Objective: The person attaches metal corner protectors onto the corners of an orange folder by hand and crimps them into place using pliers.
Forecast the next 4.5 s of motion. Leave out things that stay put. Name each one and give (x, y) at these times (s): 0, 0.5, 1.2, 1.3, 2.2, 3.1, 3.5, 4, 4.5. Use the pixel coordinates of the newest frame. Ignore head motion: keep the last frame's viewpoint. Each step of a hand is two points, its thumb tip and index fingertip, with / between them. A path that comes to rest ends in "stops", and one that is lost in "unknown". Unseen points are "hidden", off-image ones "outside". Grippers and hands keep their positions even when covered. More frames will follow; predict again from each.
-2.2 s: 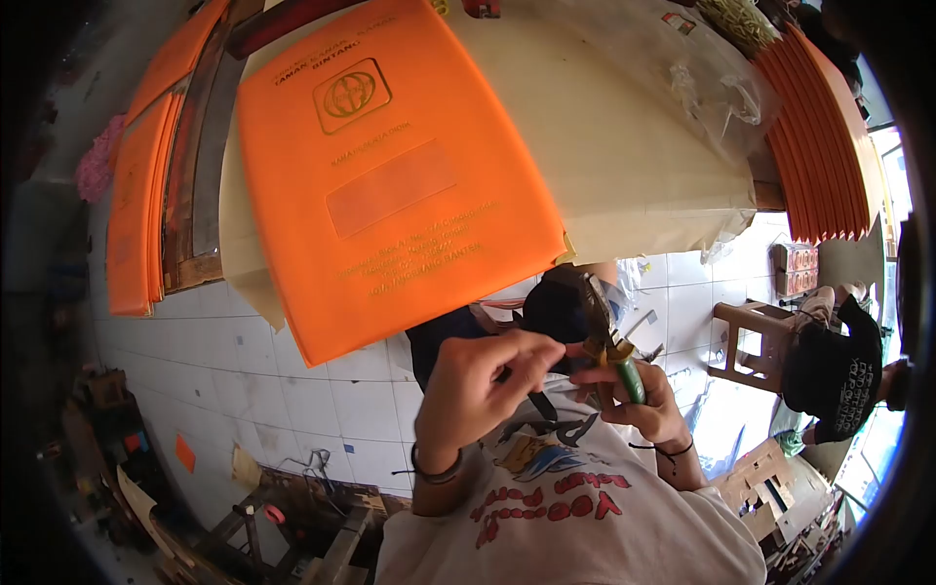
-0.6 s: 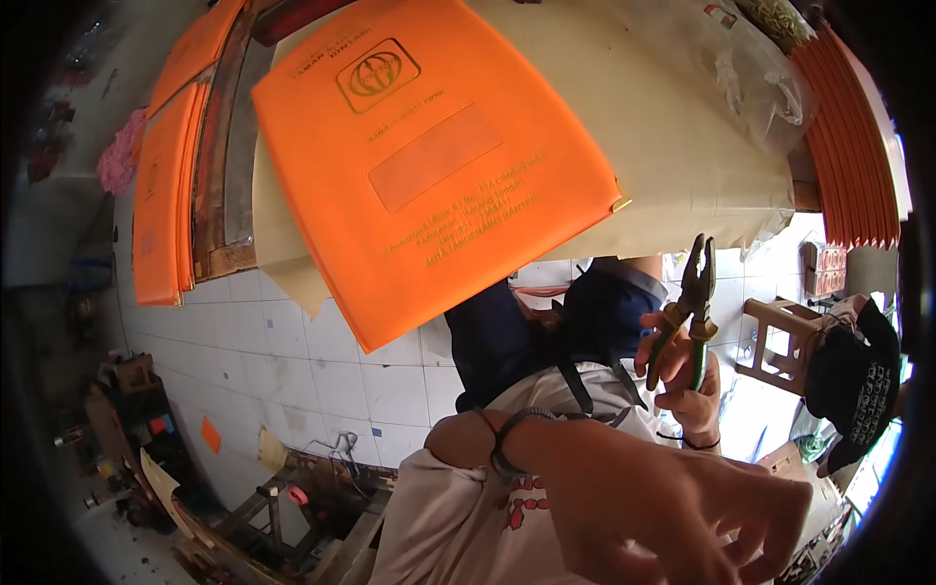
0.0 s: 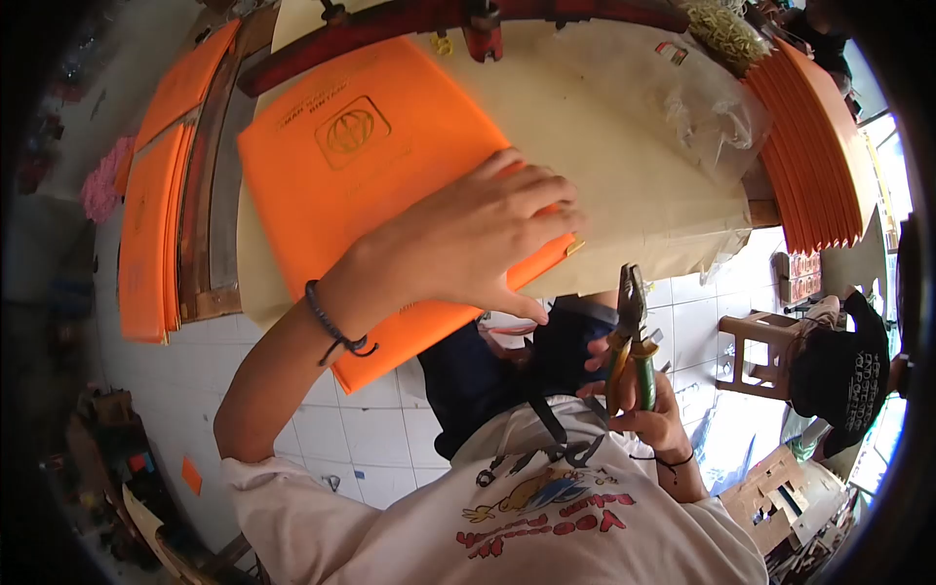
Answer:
orange folder with gold print: (388, 202) (385, 188) (382, 179) (384, 178) (381, 177) (373, 177) stops
pliers with green and yellow handles: (630, 341) (641, 325) (627, 312) (626, 314) (625, 312) (624, 308) (631, 306) (633, 302) (624, 301)
left hand: (549, 295)/(581, 231) (550, 255)/(574, 205) (544, 259)/(583, 232) (545, 262)/(586, 240) (545, 248)/(578, 218) (552, 240)/(577, 218) (551, 245)/(572, 219) (553, 254)/(570, 214) (553, 244)/(572, 217)
right hand: (611, 427)/(625, 406) (616, 413)/(633, 396) (618, 391)/(603, 325) (614, 391)/(602, 324) (616, 384)/(604, 318) (608, 382)/(597, 327) (623, 385)/(609, 322) (642, 377)/(613, 322) (642, 371)/(603, 324)

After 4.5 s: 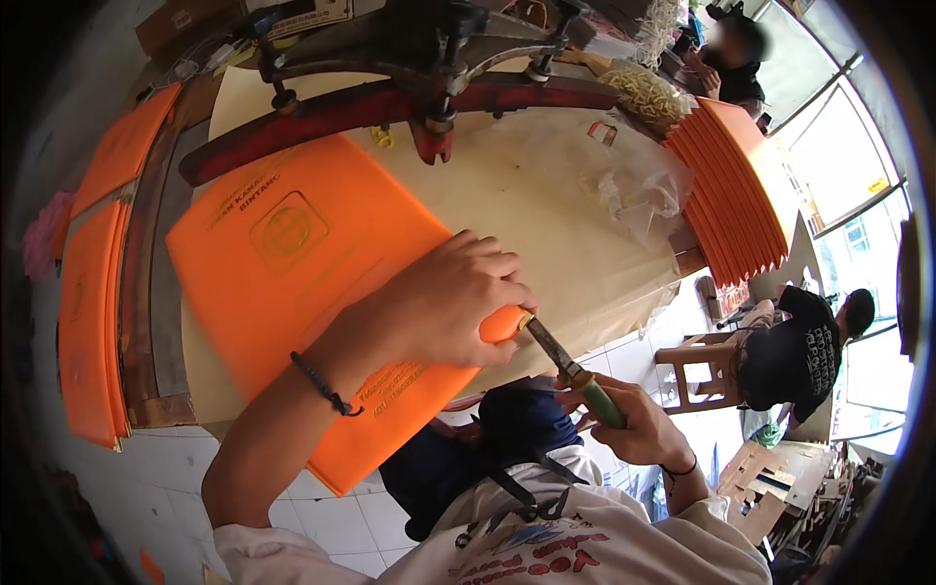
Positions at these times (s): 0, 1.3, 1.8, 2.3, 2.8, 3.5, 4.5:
left hand: (508, 340)/(522, 311) (515, 341)/(517, 312) (531, 323)/(517, 309) (523, 325)/(519, 315) (521, 324)/(524, 311) stops
right hand: (602, 430)/(560, 399) (597, 435)/(556, 393) (600, 435)/(564, 402) (600, 433)/(563, 396) (599, 437)/(562, 397) (603, 433)/(565, 384) (597, 431)/(560, 377)

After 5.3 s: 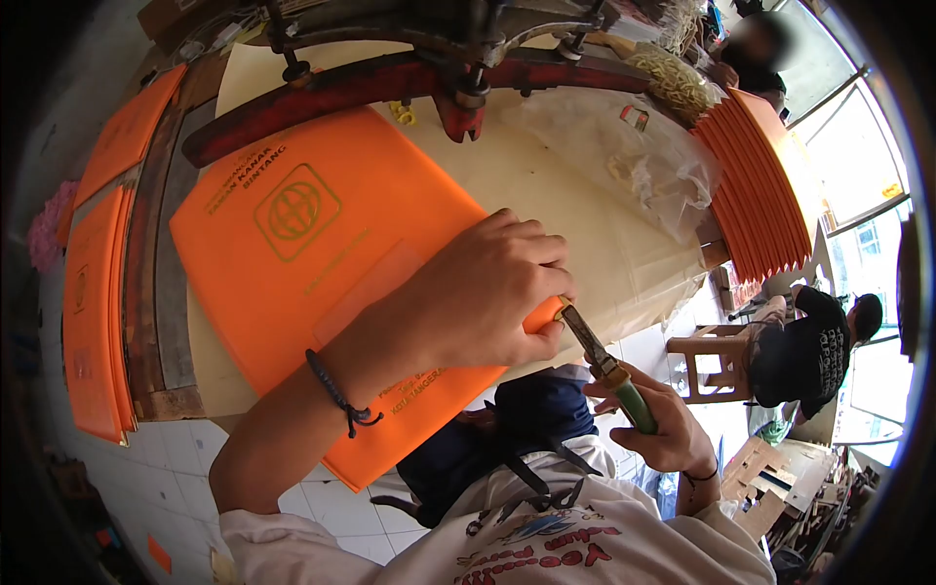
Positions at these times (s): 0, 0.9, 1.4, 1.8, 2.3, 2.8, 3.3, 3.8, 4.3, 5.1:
left hand: (551, 322)/(559, 301) (541, 320)/(551, 304) (542, 319)/(554, 305) (546, 326)/(553, 306) (553, 327)/(553, 306) (553, 327)/(555, 304) (553, 329)/(559, 304) (557, 336)/(553, 313) (554, 336)/(552, 313) (566, 580)/(614, 547)
right hand: (614, 435)/(589, 386) (602, 423)/(581, 389) (603, 414)/(580, 385) (602, 398)/(597, 367) (600, 396)/(590, 383) (598, 396)/(590, 384) (604, 408)/(597, 388) (598, 410)/(588, 396) stops

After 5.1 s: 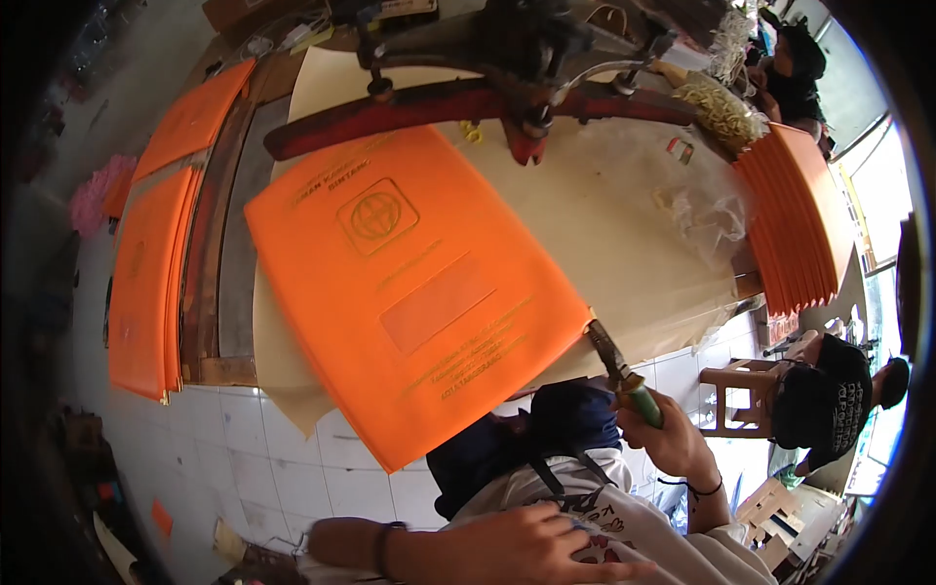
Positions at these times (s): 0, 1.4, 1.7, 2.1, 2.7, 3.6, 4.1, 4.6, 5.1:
pliers with green and yellow handles: (624, 377) (637, 381) (637, 380) (636, 381) (638, 379) (643, 384) (644, 387) (638, 378) (635, 374)
left hand: (570, 572)/(619, 547) (645, 417)/(653, 414) (642, 414)/(650, 412) (644, 423)/(646, 413) (644, 410)/(645, 409) (664, 402)/(656, 414) (666, 401)/(656, 412) (660, 408)/(661, 400) (638, 413)/(664, 379)
right hand: (620, 414)/(613, 404) (629, 438)/(631, 429) (626, 435)/(627, 415) (632, 425)/(627, 394) (640, 433)/(634, 392) (642, 431)/(642, 382) (643, 426)/(638, 385) (637, 429)/(628, 384) (639, 434)/(632, 426)

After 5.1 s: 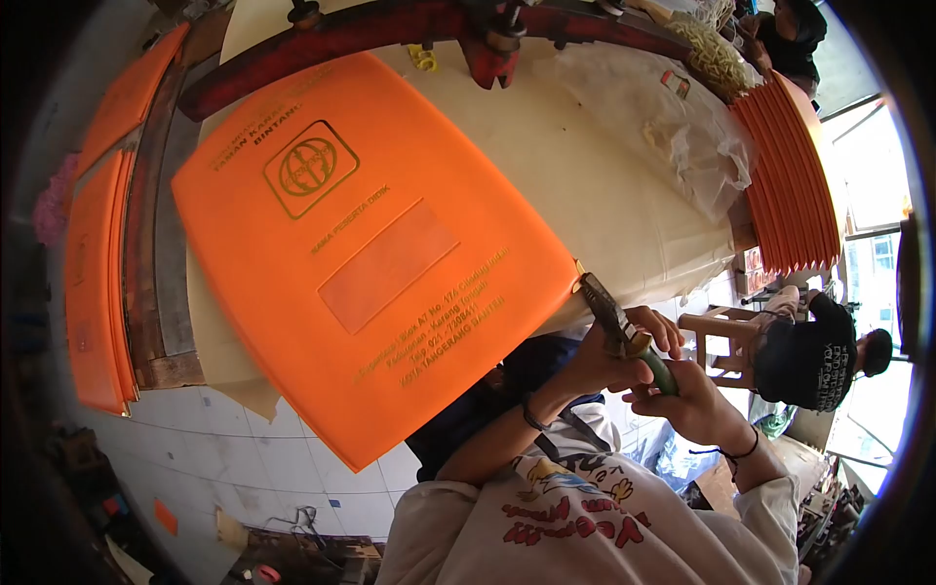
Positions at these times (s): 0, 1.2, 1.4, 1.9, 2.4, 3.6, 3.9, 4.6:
orange folder with gold print: (369, 237) (366, 237) (363, 231) (359, 235) (354, 240) (347, 252) stops
pliers with green and yellow handles: (629, 338) (677, 301) (684, 251) (624, 228) (636, 231) (591, 404) stops
gold metal corner protector: (579, 275) (584, 275) (593, 267) (596, 277) (600, 288) (564, 315) stops
left hand: (637, 388)/(663, 345) (472, 456)/(507, 351) (481, 456)/(514, 346) (499, 471)/(542, 381) (492, 389)/(552, 337) (497, 350)/(519, 311) stops
right hand: (634, 404)/(626, 394) (667, 375)/(641, 341) (663, 319)/(644, 285) (612, 287)/(589, 264) (608, 307)/(588, 287) (582, 472)/(560, 421) (582, 463)/(558, 422) (595, 451)/(568, 433)

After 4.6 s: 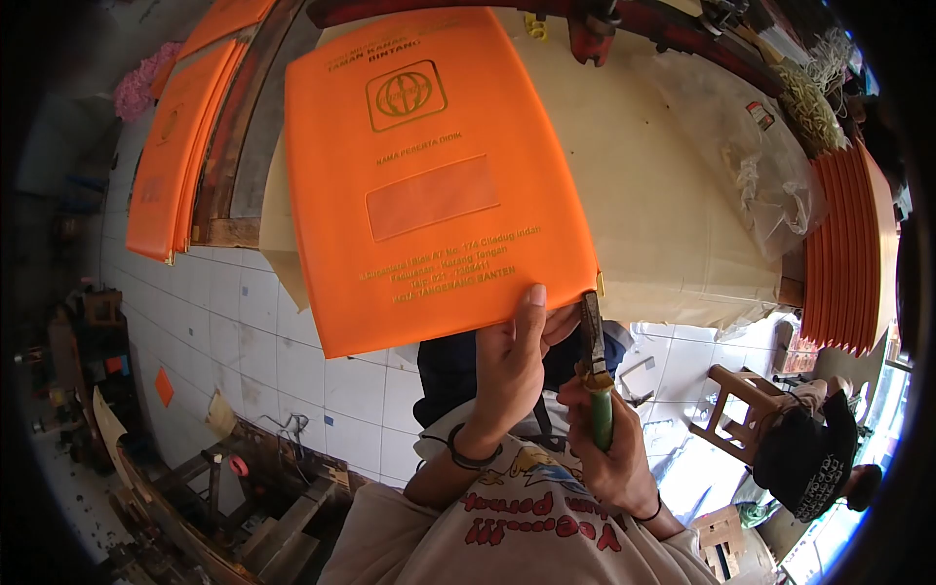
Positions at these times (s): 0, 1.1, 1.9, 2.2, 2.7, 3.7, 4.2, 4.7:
pliers with green and yellow handles: (597, 376) (595, 380) (597, 377) (600, 380) (601, 384) (604, 375) (601, 378) (665, 371)
gold metal corner protector: (600, 285) (599, 286) (598, 287) (601, 289) (601, 289) (601, 289) (590, 289) (548, 333)
left hand: (529, 285)/(557, 266) (529, 284)/(554, 265) (529, 285)/(552, 265) (559, 335)/(587, 303) (623, 415)/(604, 396) (620, 380)/(617, 358) (500, 301)/(526, 290) (468, 318)/(492, 303)
right hand: (584, 430)/(566, 401) (588, 441)/(571, 379) (581, 416)/(584, 390) (578, 416)/(584, 392) (580, 422)/(590, 378) (577, 436)/(590, 382) (594, 443)/(578, 393) (648, 434)/(637, 388)

